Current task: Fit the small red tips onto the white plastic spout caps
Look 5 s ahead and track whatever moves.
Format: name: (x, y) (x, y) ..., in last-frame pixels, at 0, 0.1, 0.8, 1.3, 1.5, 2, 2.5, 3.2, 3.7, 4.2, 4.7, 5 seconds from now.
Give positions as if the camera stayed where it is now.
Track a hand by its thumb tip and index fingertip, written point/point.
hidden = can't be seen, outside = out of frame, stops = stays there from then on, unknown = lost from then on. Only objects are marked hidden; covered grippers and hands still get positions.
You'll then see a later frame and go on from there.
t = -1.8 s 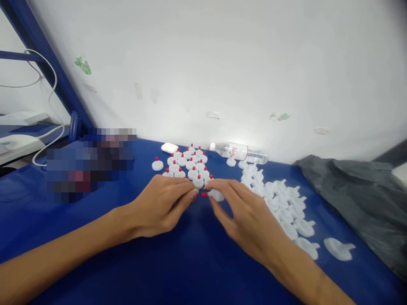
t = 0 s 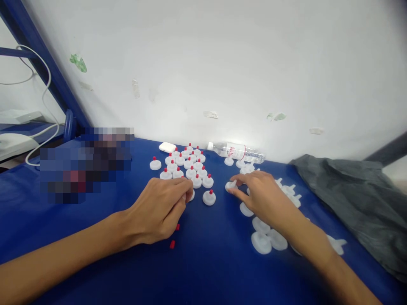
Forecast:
white plastic spout cap: (231, 186) (230, 186) (218, 190) (214, 195) (215, 194) (213, 197) (209, 204) (226, 210) (213, 191) stops
small red tip: hidden hidden hidden hidden hidden (201, 194) (210, 198) (220, 202) (215, 189) stops
small red tip: (178, 227) (178, 227) (178, 227) (178, 227) (178, 227) (178, 227) (178, 227) (178, 227) (178, 227) (187, 212) (194, 198) (198, 191)
left hand: (182, 196)/(186, 207) (182, 195)/(189, 204) (193, 195)/(205, 190) (197, 198)/(205, 195) (197, 196)/(205, 194) (199, 195)/(203, 191) unknown
right hand: (230, 187)/(231, 183) (230, 186)/(230, 183) (216, 195)/(214, 185) (209, 202)/(207, 185) (210, 201)/(209, 185) (207, 207)/(207, 189) (201, 213)/(200, 197) (221, 204)/(220, 204) (216, 193)/(214, 188) (243, 173)/(241, 173) (240, 182)/(234, 175) (237, 179)/(230, 168)

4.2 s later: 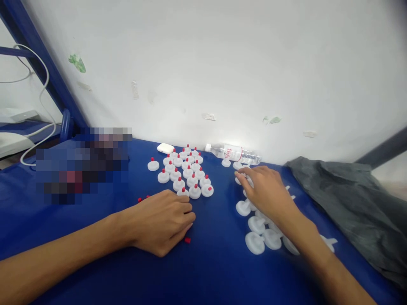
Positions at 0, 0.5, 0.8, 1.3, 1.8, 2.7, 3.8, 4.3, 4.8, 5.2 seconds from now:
white plastic spout cap: (240, 179) (236, 183) (234, 177) (225, 198) (227, 197) (211, 201) (209, 199) (232, 177) (230, 181) (224, 175)
small red tip: (185, 213) (191, 199) (194, 191) hidden hidden hidden (197, 197) (225, 175) (222, 182) (227, 170)
left hand: (191, 224)/(181, 232) (198, 202)/(196, 199) (192, 193)/(196, 190) (193, 193)/(197, 191) (193, 193)/(198, 192) (194, 202)/(202, 199) (190, 194)/(195, 197) (164, 153)/(165, 167) (166, 155)/(169, 168) (162, 154)/(166, 155)
right hand: (240, 174)/(238, 174) (236, 183)/(230, 176) (233, 180)/(227, 170) (220, 199)/(209, 186) (223, 201)/(215, 193) (206, 210)/(203, 194) (203, 208)/(203, 207) (223, 184)/(228, 182) (229, 182)/(225, 180) (229, 181)/(229, 183)

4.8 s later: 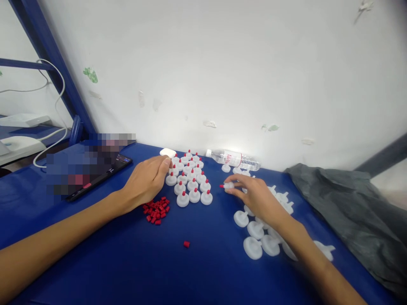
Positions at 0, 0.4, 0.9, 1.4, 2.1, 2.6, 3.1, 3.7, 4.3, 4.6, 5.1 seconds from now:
white plastic spout cap: (229, 186) (223, 180) (214, 168) stops
small red tip: (221, 186) (226, 175) (216, 163) stops
white plastic spout cap: hidden hidden hidden hidden (245, 194) (222, 191) (204, 204) (207, 191) (201, 207) stops
small red tip: (187, 244) (187, 244) (187, 244) (187, 244) (195, 223) hidden hidden (197, 193) (199, 219) stops
left hand: (169, 160)/(171, 172) (165, 158)/(168, 160) (166, 157)/(173, 159) (183, 202)/(169, 210) (198, 225)/(195, 228) (186, 191)/(196, 189) (198, 195)/(201, 197) (200, 196)/(201, 195) (205, 227)/(214, 189) (206, 232)/(218, 191) (205, 230)/(218, 189)
right hand: (228, 187)/(225, 185) (228, 186)/(228, 188) (233, 180)/(225, 180) (239, 177)/(247, 190) (236, 195)/(241, 193) (227, 190)/(218, 190) (217, 202)/(201, 208) (218, 200)/(200, 186) (205, 209)/(193, 203) stops

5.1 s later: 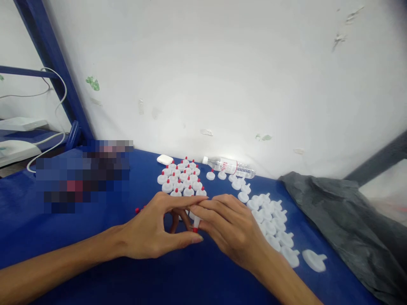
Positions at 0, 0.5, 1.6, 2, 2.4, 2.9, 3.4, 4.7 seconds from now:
white plastic spout cap: (196, 218) (194, 218) (203, 176) stops
small red tip: (195, 230) (195, 229) (204, 171) stops
white plastic spout cap: hidden hidden hidden hidden hidden (205, 212) (191, 238) (193, 247)
left hand: (200, 239)/(214, 197) (200, 240)/(210, 199) (181, 215)/(194, 217) (178, 209)/(190, 213) (164, 175)/(168, 182) (145, 229)/(150, 230) (160, 227)/(163, 230) (171, 238)/(175, 256)
right hand: (200, 219)/(190, 213) (199, 221)/(182, 218) (226, 190)/(218, 184) (226, 185)/(221, 182) (221, 174)/(218, 174) (209, 220)/(194, 209) (194, 241)/(176, 225) (196, 251)/(176, 228)

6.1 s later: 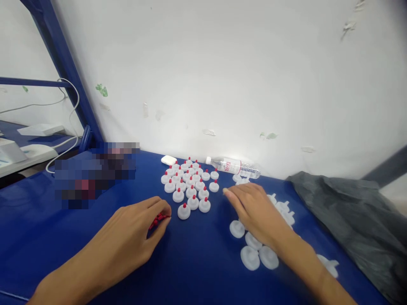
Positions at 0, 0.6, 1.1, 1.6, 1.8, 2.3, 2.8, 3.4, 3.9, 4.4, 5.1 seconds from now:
white plastic spout cap: hidden (238, 179) (209, 217) (198, 224) (196, 223) (196, 235) (206, 219) (214, 207) (220, 198) stops
small red tip: hidden (181, 220) (183, 222) (184, 222) (185, 222) (187, 227) (189, 233) (225, 190) (222, 193) stops
white plastic spout cap: hidden hidden hidden hidden hidden hidden hidden hidden hidden (253, 179) (208, 237)
left hand: (166, 216)/(168, 221) (178, 220)/(188, 218) (182, 222)/(191, 222) unknown
right hand: (227, 192)/(225, 199) (240, 187)/(235, 183) (209, 220)/(202, 217) (200, 234)/(195, 237) (204, 233)/(199, 242) (199, 245)/(202, 260) (193, 245)/(185, 252) (223, 199)/(215, 193) (253, 181)/(250, 184) (249, 184)/(248, 189) (187, 264)/(204, 236)

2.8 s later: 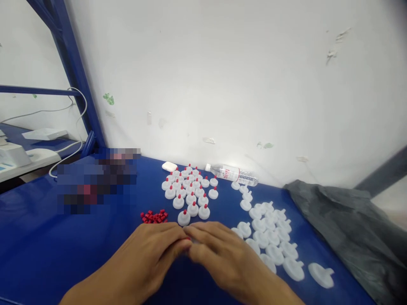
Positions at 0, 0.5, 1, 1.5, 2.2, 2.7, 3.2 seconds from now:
white plastic spout cap: (207, 226) (214, 214) (219, 205) stops
small red tip: (189, 240) (224, 197) (222, 200) stops
white plastic spout cap: hidden hidden hidden (251, 187) (208, 244) (207, 241) (208, 231)
left hand: (183, 239)/(185, 256) (146, 229)/(153, 225) unknown
right hand: (194, 252)/(186, 259) (222, 207)/(214, 201) (252, 189)/(249, 192) (247, 192)/(246, 197) (189, 269)/(205, 242) (190, 265)/(205, 246) (199, 237)/(210, 239)

